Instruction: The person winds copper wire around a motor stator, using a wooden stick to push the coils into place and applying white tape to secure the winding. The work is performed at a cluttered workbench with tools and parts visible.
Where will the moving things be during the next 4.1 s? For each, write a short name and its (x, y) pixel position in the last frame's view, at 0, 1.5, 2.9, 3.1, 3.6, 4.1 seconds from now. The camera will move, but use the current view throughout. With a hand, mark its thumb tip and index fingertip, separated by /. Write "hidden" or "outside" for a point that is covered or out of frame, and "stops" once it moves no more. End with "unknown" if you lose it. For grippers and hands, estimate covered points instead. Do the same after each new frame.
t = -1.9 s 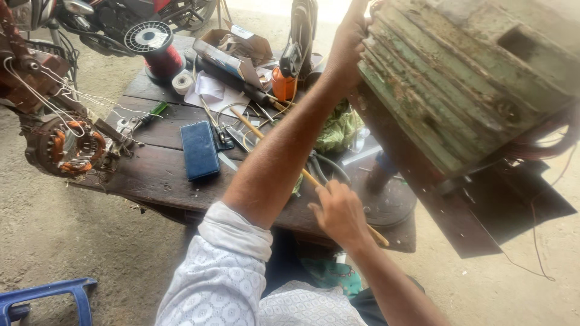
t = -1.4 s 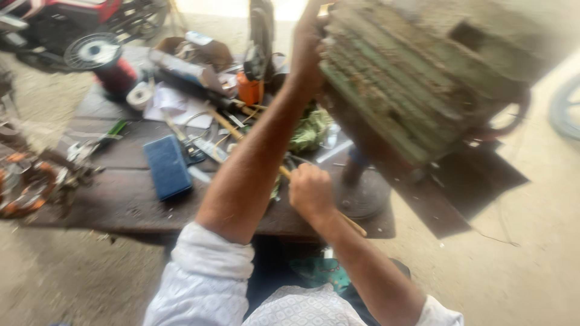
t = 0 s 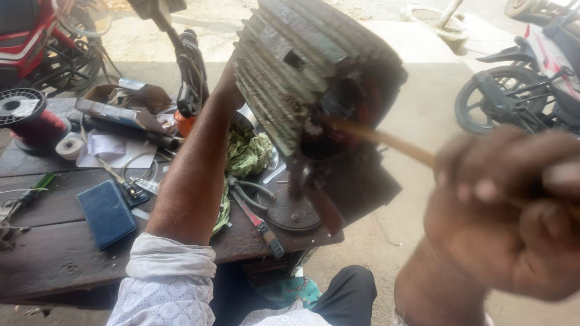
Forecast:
green finned motor stator with copper windings: (317, 80) (286, 84) (300, 84) (303, 86) (298, 83) (290, 84)
long wooden stick: (444, 167) (461, 131) (429, 153) (428, 152) (452, 143) (486, 141)
left hand: (261, 54)/(271, 59) (257, 65)/(261, 67) (267, 60)/(275, 62) (267, 63)/(274, 62) (266, 69)/(271, 71) (259, 72)/(261, 76)
right hand: (566, 212)/(550, 181) (439, 77)/(366, 107) (577, 200)/(439, 210) outside/(451, 196) (450, 107)/(373, 131) (469, 102)/(382, 129)

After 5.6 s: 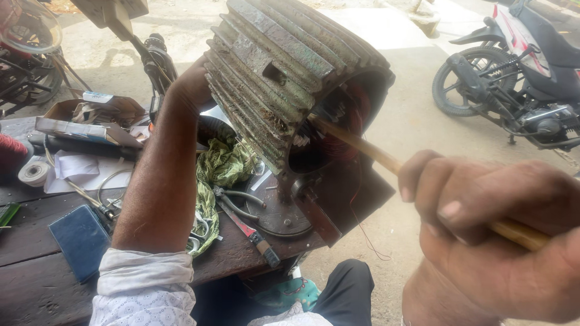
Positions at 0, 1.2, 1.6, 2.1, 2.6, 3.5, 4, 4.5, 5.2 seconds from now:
green finned motor stator with copper windings: (299, 83) (291, 83) (285, 87) (281, 93) (270, 92) (268, 95) (264, 95) (283, 91) (297, 85)
long wooden stick: (417, 177) (452, 148) (438, 172) (468, 164) (461, 145) (474, 168) (471, 151) (477, 179) (444, 157)
left hand: (247, 65)/(256, 70) (256, 74)/(262, 69) (247, 73)/(252, 72) (248, 77)/(251, 76) (246, 75)/(250, 73) (240, 77)/(245, 77) (242, 81)/(246, 84) (240, 93)/(239, 96) (248, 73)/(253, 63)
right hand: outside/(453, 221) (549, 130)/(421, 144) outside/(471, 213) (517, 131)/(395, 145) (524, 114)/(409, 141) (502, 125)/(383, 142) (492, 98)/(384, 131) outside/(441, 181) outside/(480, 173)

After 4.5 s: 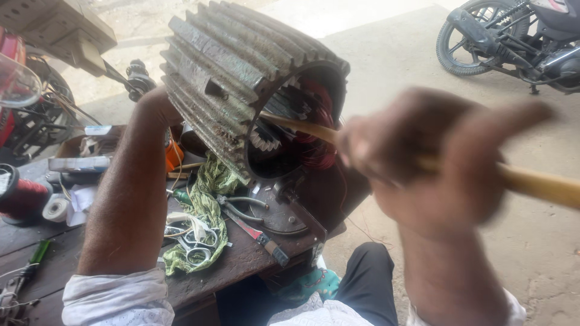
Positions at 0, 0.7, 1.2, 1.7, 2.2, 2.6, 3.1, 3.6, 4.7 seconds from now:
green finned motor stator with copper windings: (256, 91) (264, 82) (259, 87) (276, 84) (305, 73) (289, 84) (281, 79) (293, 82) (307, 89)
long wooden stick: (412, 160) (387, 134) (407, 194) (479, 290) (276, 240) (210, 216) stops
left hand: (211, 101)/(212, 104) (210, 81)/(215, 69) (210, 84)/(218, 81) (210, 80)/(220, 80) (221, 76)/(227, 69) (213, 82)/(223, 86) (212, 83)/(219, 81) (218, 81)/(227, 80) (201, 83)/(211, 83)
right hand: (524, 114)/(383, 166) (578, 128)/(417, 153) (576, 239)/(449, 215) (509, 286)/(496, 275) (280, 253)/(280, 247) (258, 295)/(253, 285) (280, 169)/(287, 116) (291, 166)/(288, 122) (299, 199)/(302, 172)

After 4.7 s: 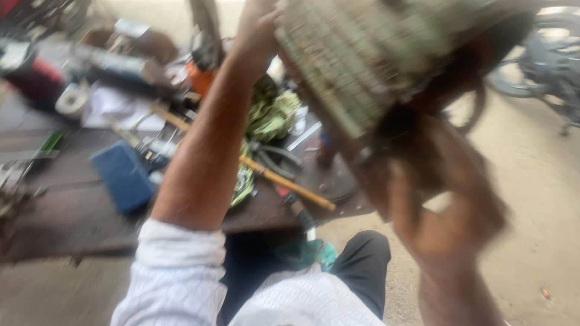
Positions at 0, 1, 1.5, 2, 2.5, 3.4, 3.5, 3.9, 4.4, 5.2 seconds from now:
white insulating tape strip: hidden (222, 159) (222, 158) (221, 164) (248, 160) (298, 239) (300, 238) (315, 240) (318, 242) (319, 249)
left hand: (290, 9)/(299, 12) (229, 164)/(225, 153) (222, 168)/(220, 163) (227, 171)/(220, 156) (229, 169)/(218, 152) (283, 242)/(301, 241) (283, 246)/(300, 244) (286, 244)/(298, 248) (310, 246)/(313, 233) (316, 259)/(317, 243)
right hand: (401, 166)/(439, 136) (283, 210)/(280, 198) (233, 162)/(230, 151) (228, 161)/(227, 156) (271, 163)/(274, 162) (325, 237)/(320, 226) (331, 236)/(324, 228) (341, 245)/(336, 234) (321, 254)/(326, 243) (324, 259)/(321, 242)

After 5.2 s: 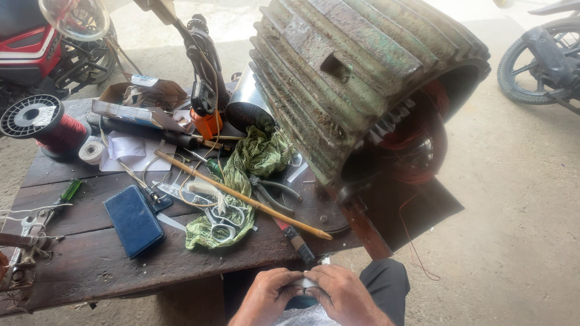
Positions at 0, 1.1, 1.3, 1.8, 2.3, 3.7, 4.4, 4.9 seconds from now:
white insulating tape strip: (305, 283) (319, 302) (275, 270) (305, 290) (314, 301) (320, 316) (328, 307) (306, 291)
left hand: (302, 293)/(304, 276) (286, 314)/(284, 309) (254, 286)/(253, 290) (311, 308)/(314, 292) (309, 307)/(311, 300) outside/(312, 323) (307, 321)/(305, 314) (306, 297)/(303, 286)
right hand: (310, 293)/(307, 274) (354, 305)/(353, 299) (386, 276)/(382, 273) (318, 297)/(311, 285) (324, 304)/(318, 293) (336, 322)/(331, 315) (353, 308)/(352, 300) (316, 301)/(315, 287)

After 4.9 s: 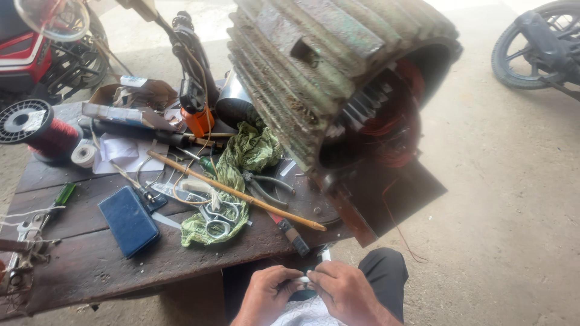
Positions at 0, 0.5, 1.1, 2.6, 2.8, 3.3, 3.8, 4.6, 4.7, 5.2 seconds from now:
green finned motor stator with copper windings: (343, 77) (343, 77) (337, 57) (340, 65) (335, 66) (333, 70) (336, 71) (355, 50) (332, 65) (344, 63)
white insulating tape strip: (303, 280) (348, 233) (352, 132) hidden hidden hidden (356, 136) (506, 43) (494, 32) hidden
left hand: (303, 286)/(300, 276) (228, 201)/(237, 195) (265, 26)/(272, 29) (262, 30)/(277, 31) (268, 32)/(276, 29) (279, 43)/(288, 51) (269, 50)/(277, 55) (249, 19)/(225, 2) (257, 1)/outside outside
right hand: (313, 289)/(311, 276) (349, 248)/(354, 223) (378, 156)/(370, 138) (366, 126)/(367, 125) (361, 125)/(365, 123) (354, 150)/(353, 142) (361, 153)/(367, 147) (456, 55)/(460, 39) (440, 47)/(434, 43) (404, 69)/(421, 52)

